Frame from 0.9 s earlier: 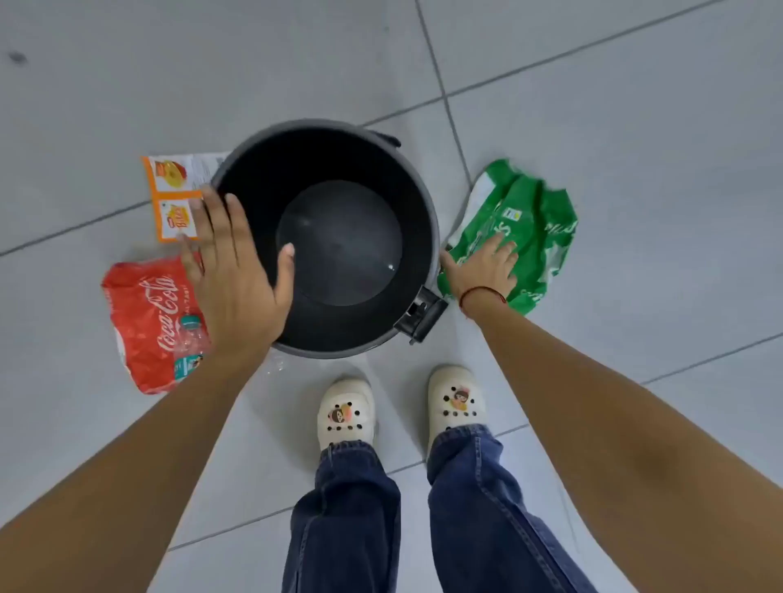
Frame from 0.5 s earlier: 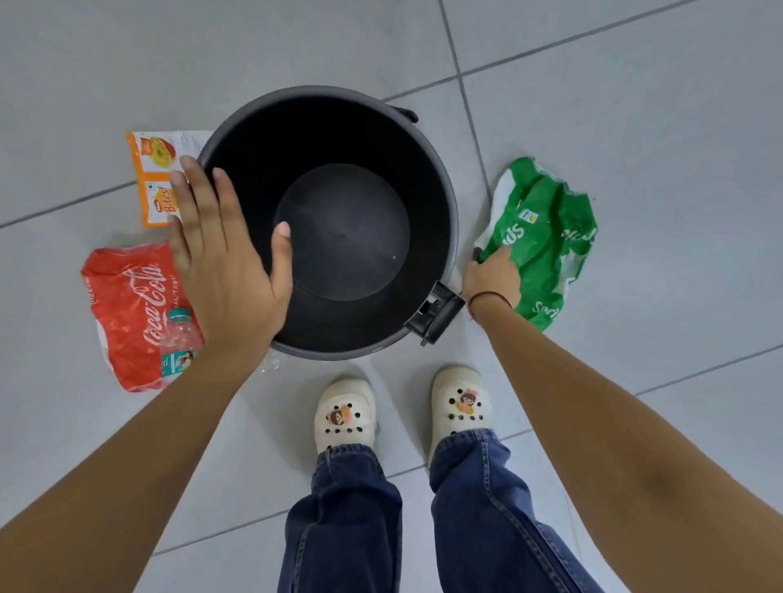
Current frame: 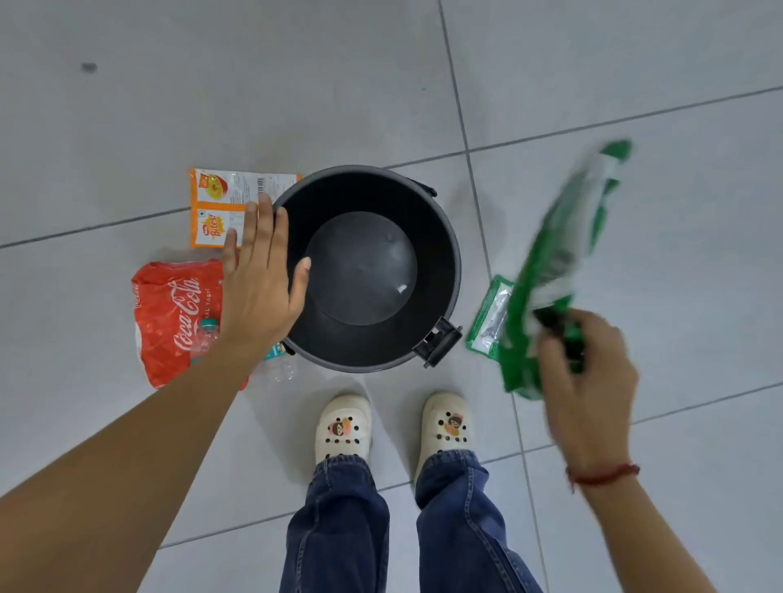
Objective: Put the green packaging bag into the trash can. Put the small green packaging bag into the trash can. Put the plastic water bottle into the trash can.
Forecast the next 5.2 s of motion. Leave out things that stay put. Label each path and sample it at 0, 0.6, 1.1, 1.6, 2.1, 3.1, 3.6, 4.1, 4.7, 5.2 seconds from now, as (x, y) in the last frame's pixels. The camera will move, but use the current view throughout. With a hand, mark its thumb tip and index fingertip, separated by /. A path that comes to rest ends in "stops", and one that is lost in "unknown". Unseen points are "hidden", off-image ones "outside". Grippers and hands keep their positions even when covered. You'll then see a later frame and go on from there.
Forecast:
large green Sprite bag: (560, 263) (373, 272) (363, 287) stops
small green and silver packet: (492, 318) (492, 318) (492, 318) (506, 312) (526, 245) (327, 291) stops
clear water bottle with teal cap: (279, 357) (279, 357) (279, 357) (279, 357) (279, 357) (279, 357) (266, 339) (265, 268) (275, 272) (275, 272)
clear water bottle with teal cap: (206, 344) (206, 344) (206, 344) (206, 344) (206, 344) (206, 344) (206, 344) (206, 344) (208, 354) (345, 273)
left hand: (303, 255)/(276, 208) (299, 253)/(273, 206) (301, 254)/(276, 206) (308, 253)/(276, 205) (308, 255)/(274, 207) (225, 316)/(206, 314) (280, 335)/(249, 337) (297, 273)/(270, 260) (231, 362)/(196, 371) (363, 291)/(301, 238)
right hand: (547, 334)/(540, 318) (325, 291)/(333, 282) (339, 268)/(346, 252) (461, 305)/(521, 304) (513, 277)/(532, 238) (426, 223)/(459, 178) (403, 226)/(444, 174) stops

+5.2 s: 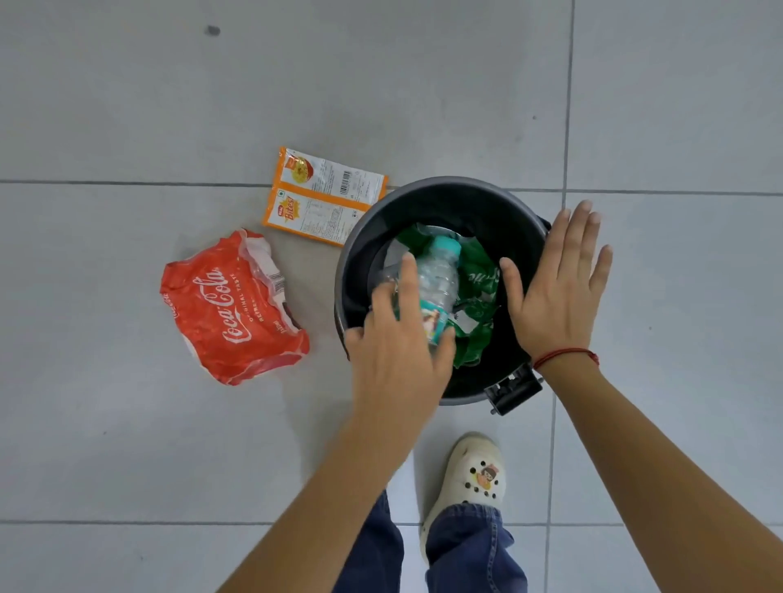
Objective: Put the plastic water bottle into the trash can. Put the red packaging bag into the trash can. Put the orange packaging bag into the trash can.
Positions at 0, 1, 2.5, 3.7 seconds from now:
clear water bottle with teal cap: (434, 291) (473, 252) hidden hidden
red Coca-Cola bag: (232, 307) (242, 284) (425, 284) (425, 284)
orange and white snack bag: (324, 197) (324, 197) (329, 198) (411, 282)
left hand: (458, 317)/(407, 244) (269, 312)/(265, 314) (320, 247)/(319, 180) (446, 336)/(442, 286)

